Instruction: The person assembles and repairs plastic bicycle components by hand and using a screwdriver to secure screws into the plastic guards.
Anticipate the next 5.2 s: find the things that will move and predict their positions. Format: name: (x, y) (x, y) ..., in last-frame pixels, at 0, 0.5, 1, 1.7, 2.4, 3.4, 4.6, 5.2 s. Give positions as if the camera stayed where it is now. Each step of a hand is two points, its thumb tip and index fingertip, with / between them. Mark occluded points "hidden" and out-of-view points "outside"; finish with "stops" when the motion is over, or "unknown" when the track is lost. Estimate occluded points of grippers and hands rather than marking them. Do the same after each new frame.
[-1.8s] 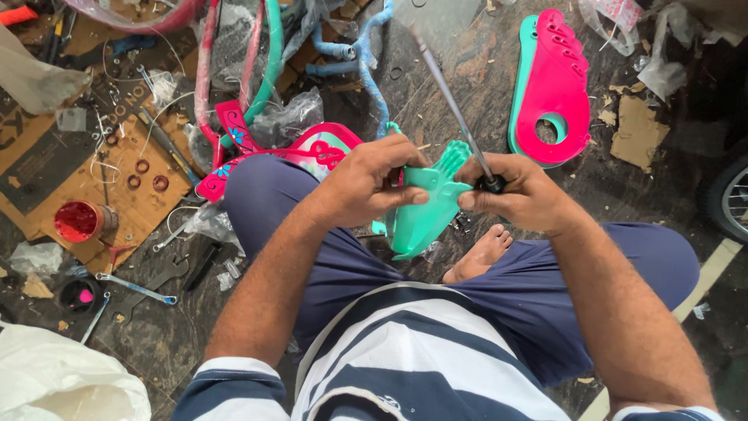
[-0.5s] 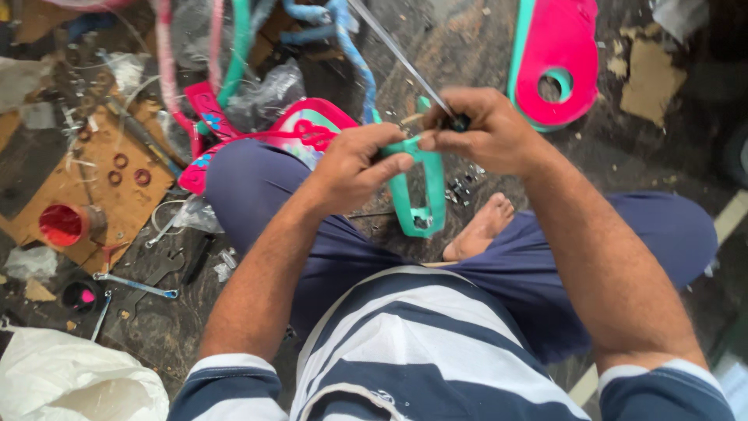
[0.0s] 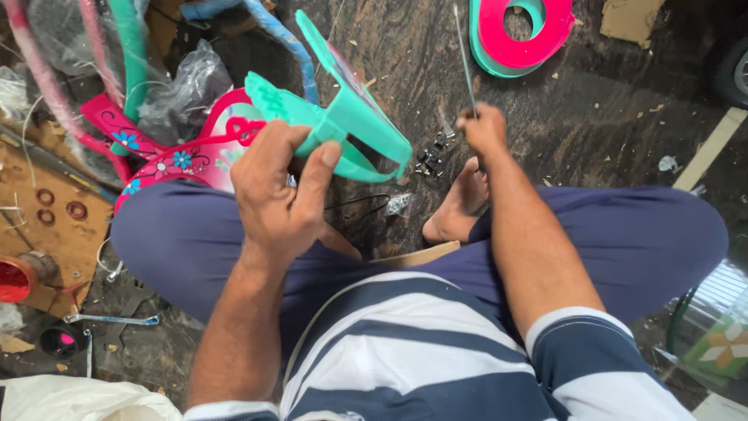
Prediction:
teal plastic bicycle guard with floral Daisy sticker: (339, 119) (346, 83) (344, 84) (348, 79) (366, 118) (314, 131) (296, 134) (307, 116)
long screwdriver with teal handle: (470, 82) (437, 128) (437, 117) (420, 139) (540, 13) (409, 77) (362, 172) (566, 187)
left hand: (332, 145)/(318, 148) (335, 134)/(322, 124) (334, 134)/(322, 127) (326, 132)/(311, 122) (369, 146)/(360, 133) (352, 182)/(345, 157) (362, 172)/(349, 144) (363, 174)/(349, 163)
right hand: (460, 121)/(460, 116) (444, 154)/(442, 147) (438, 144)/(441, 138) (433, 151)/(433, 147) (494, 53)/(499, 48) (373, 170)/(377, 153) (356, 176)/(360, 169) (535, 208)/(533, 170)

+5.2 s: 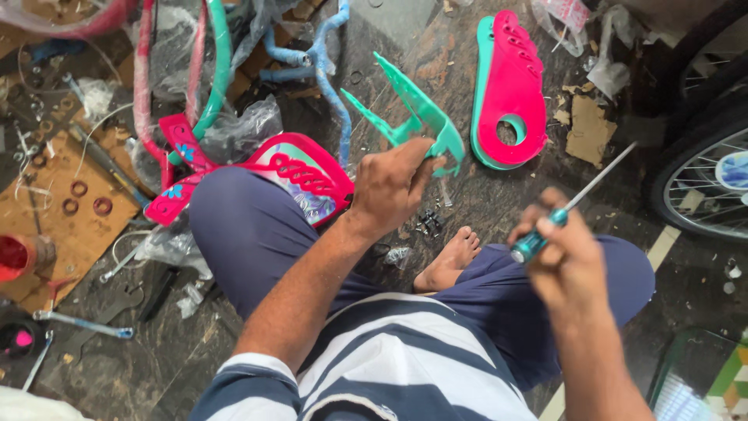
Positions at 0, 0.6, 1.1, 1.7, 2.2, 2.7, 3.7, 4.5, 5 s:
teal plastic bicycle guard with floral Daisy sticker: (411, 115) (398, 112) (394, 114) (394, 113) (393, 116) (395, 116) (399, 109) (405, 107) (407, 109)
long screwdriver with teal handle: (570, 205) (506, 258) (494, 246) (505, 245) (505, 248) (510, 261) (498, 262) (497, 267) (494, 253)
left hand: (440, 162)/(430, 153) (432, 168)/(426, 156) (429, 168)/(423, 155) (429, 166)/(422, 154) (425, 170)/(420, 156) (423, 174)/(419, 160) (420, 170)/(419, 157) stops
right hand: (549, 217)/(545, 195) (527, 325)/(534, 290) (529, 311)/(528, 278) (551, 313)/(530, 277) (548, 310)/(539, 278) (556, 317)/(556, 290) (536, 315)/(546, 292) (531, 315)/(538, 295) (530, 316)/(544, 293)

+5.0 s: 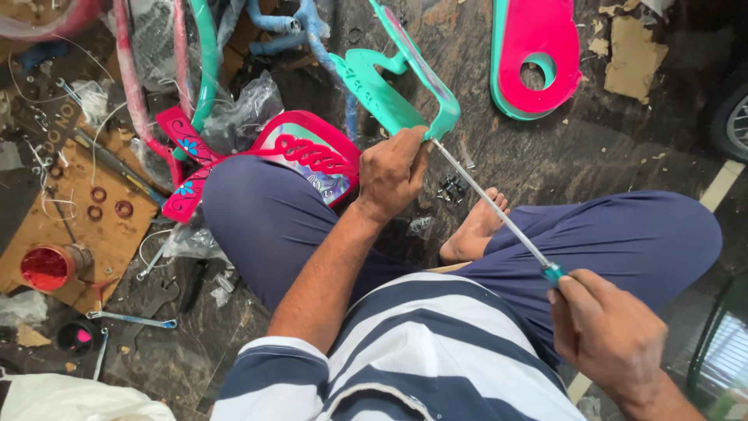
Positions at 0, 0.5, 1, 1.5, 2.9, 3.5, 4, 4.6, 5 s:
teal plastic bicycle guard with floral Daisy sticker: (400, 80) (398, 77) (397, 76) (399, 77) (234, 146) (247, 133) (227, 117) (251, 105) (283, 92)
long screwdriver with teal handle: (514, 229) (524, 236) (523, 231) (523, 231) (285, 127) (270, 137) (451, 84) (407, 169) (406, 195)
left hand: (425, 143)/(425, 127) (426, 146)/(426, 132) (427, 148)/(427, 136) (430, 145)/(429, 131) (291, 219)/(275, 200) (292, 199)/(288, 187) (267, 187)/(266, 179) (294, 170)/(295, 163) (316, 146)/(315, 143)
right hand: (558, 295)/(573, 270) (569, 283)/(568, 264) (566, 290)/(576, 266) (568, 286)/(583, 260) (311, 203)/(321, 183) (309, 192)/(325, 181) (417, 137)/(433, 132) (419, 206)/(428, 193) (457, 167)/(461, 162)

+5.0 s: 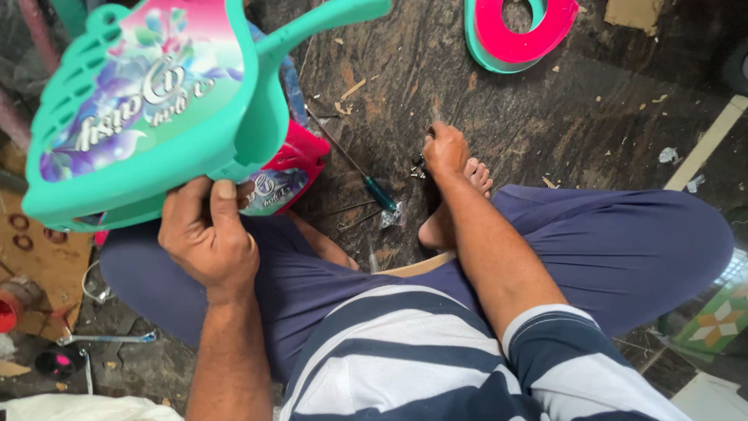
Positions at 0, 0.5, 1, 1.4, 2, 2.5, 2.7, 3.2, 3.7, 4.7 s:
teal plastic bicycle guard with floral Daisy sticker: (158, 117) (228, 80) (227, 93) (197, 115) (198, 106) (197, 103) (197, 105) (155, 125) (133, 137) (122, 147)
long screwdriver with teal handle: (355, 165) (355, 165) (355, 165) (355, 165) (355, 165) (355, 165) (355, 165) (355, 165) (367, 174) (368, 236)
small silver screw: hidden hidden hidden (292, 172) (289, 167) (296, 160) hidden hidden hidden (231, 175)
left hand: (221, 179)/(222, 172) (257, 162)/(254, 156) (278, 166)/(273, 156) (266, 172)/(258, 162) (267, 173)/(259, 161) (271, 177)/(261, 162) (265, 178)/(255, 162) (237, 175)/(231, 167) (212, 179)/(203, 171) (211, 186)/(203, 176)
right hand: (424, 138)/(428, 132) (420, 139)/(422, 137) (363, 137)/(364, 130) (297, 172)/(294, 162) (294, 166)/(293, 156) (301, 164)/(308, 151) (299, 162)/(312, 146) (343, 182)/(343, 164) (382, 203)/(379, 196) (414, 301)/(414, 272)

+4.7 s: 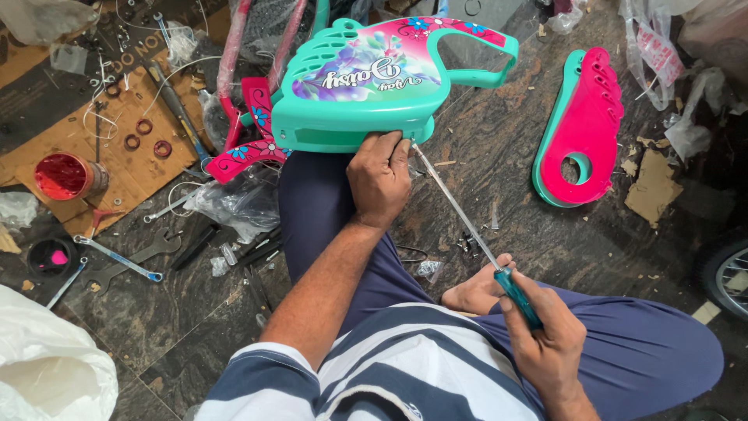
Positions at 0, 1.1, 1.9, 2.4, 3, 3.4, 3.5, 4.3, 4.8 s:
teal plastic bicycle guard with floral Daisy sticker: (376, 84) (374, 79) (379, 80) (377, 81) (377, 78) (370, 75) (371, 75) (356, 73) (382, 76)
long screwdriver with teal handle: (477, 237) (471, 232) (467, 230) (469, 232) (468, 232) (454, 239) (449, 240) (473, 218) (422, 197)
left hand: (406, 140)/(405, 131) (406, 136)/(405, 128) (408, 137)/(404, 128) (409, 136)/(404, 127) (406, 136)/(403, 126) (395, 127)/(396, 121) (390, 124)/(392, 117) (379, 119)/(381, 109) (400, 130)/(402, 123)
right hand: (504, 299)/(518, 272) (498, 297)/(510, 269) (484, 298)/(492, 271) (492, 297)/(504, 271) (501, 301)/(505, 273) (498, 304)/(499, 273) (494, 302)/(497, 271) (474, 259)/(484, 241) (427, 235)/(430, 217)

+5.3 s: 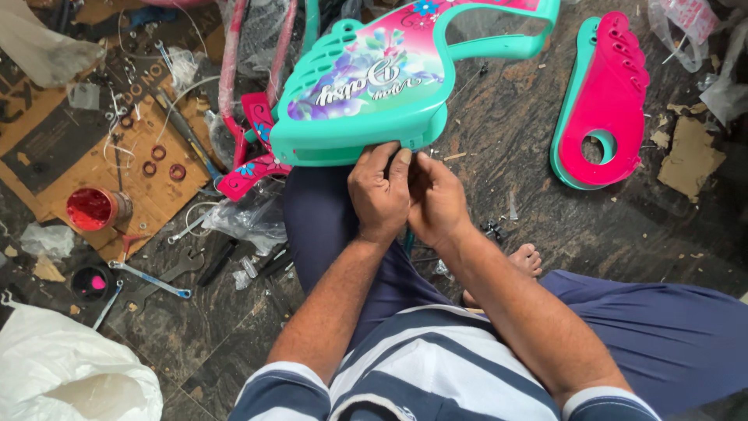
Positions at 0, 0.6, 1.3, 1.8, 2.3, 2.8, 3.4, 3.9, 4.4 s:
teal plastic bicycle guard with floral Daisy sticker: (380, 88) (382, 96) (394, 98) (306, 141) (302, 129) (300, 123) stops
left hand: (404, 150)/(401, 141) (406, 145)/(404, 137) (409, 144)/(409, 138) (343, 196)/(339, 187) (341, 186)/(344, 179) (353, 174)/(347, 166) (359, 174)/(354, 165) (357, 173)/(353, 164) (356, 174)/(349, 161)
right hand: (425, 155)/(405, 153) (453, 208)/(446, 198) (433, 142)/(435, 133) (361, 190)/(359, 183) (358, 181)/(360, 173) (382, 182)/(375, 174) (376, 177)/(380, 169) (373, 170)/(390, 159) (372, 167)/(385, 148)

